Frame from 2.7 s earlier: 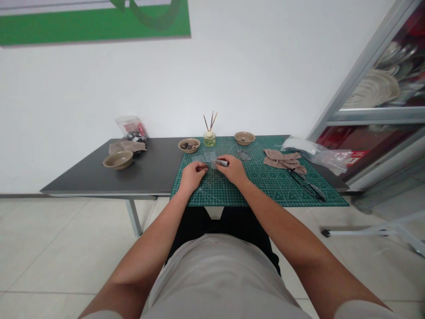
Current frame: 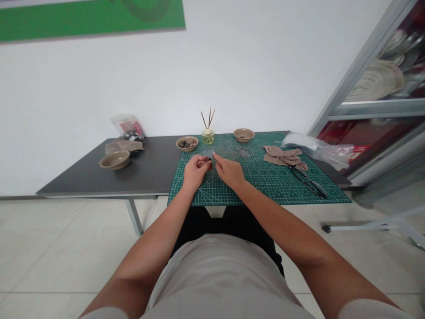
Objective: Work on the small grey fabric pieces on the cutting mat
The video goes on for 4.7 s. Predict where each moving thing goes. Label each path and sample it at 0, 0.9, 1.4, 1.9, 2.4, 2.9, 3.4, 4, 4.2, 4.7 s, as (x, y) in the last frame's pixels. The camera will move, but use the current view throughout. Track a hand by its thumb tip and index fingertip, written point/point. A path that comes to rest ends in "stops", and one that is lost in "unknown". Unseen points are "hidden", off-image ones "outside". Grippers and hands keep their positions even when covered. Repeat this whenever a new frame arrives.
right hand: (218, 164)/(212, 153) (214, 167)/(208, 158) (219, 162)/(211, 154) (216, 163)/(209, 159) (214, 165)/(208, 161) (214, 165)/(211, 162) stops

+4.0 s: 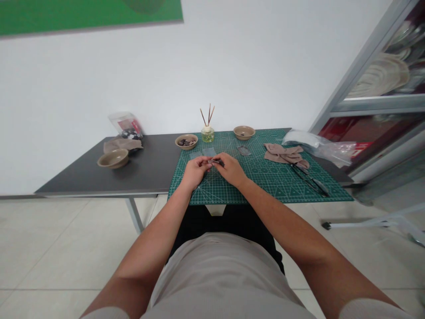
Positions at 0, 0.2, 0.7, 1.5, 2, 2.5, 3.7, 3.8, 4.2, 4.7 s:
right hand: (214, 163)/(212, 161) (213, 163)/(213, 162) (214, 163)/(214, 160) (216, 161)/(217, 157) (217, 159)/(219, 153) (214, 163)/(214, 161) (213, 164)/(213, 163) (213, 164)/(214, 163) (215, 160)/(215, 159) (217, 163)/(209, 157)

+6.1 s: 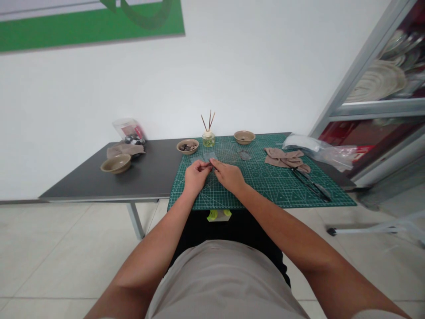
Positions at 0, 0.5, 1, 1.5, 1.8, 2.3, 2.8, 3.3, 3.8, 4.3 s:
small grey fabric piece: (211, 165) (208, 163) (207, 163) (214, 159) (209, 163) (208, 163) (208, 163) (209, 163) (221, 163) (216, 178)
left hand: (211, 167)/(210, 168) (210, 166)/(209, 168) (210, 167)/(208, 168) (211, 166)/(210, 159) (212, 166)/(211, 167) (212, 166)/(211, 168) (212, 167)/(209, 168) (210, 166)/(205, 168) (209, 163)/(204, 158) (211, 166)/(206, 161)
right hand: (216, 170)/(208, 160) (216, 171)/(208, 160) (216, 171)/(207, 161) (222, 163)/(217, 152) (217, 169)/(208, 158) (215, 171)/(206, 161) (216, 170)/(208, 160) (215, 171)/(207, 159) (220, 164)/(221, 152) (218, 166)/(218, 163)

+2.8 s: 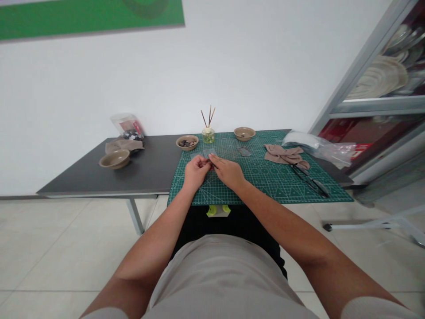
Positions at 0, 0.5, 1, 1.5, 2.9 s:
small grey fabric piece: (208, 159) (208, 159) (220, 159) (215, 174) (215, 174)
left hand: (211, 163)/(208, 164) (209, 162)/(204, 164) (209, 159)/(204, 154) (210, 162)/(206, 157) (211, 176)/(213, 170)
right hand: (215, 166)/(208, 156) (215, 167)/(206, 156) (220, 160)/(221, 148) (217, 162)/(217, 159) (216, 173)/(216, 173)

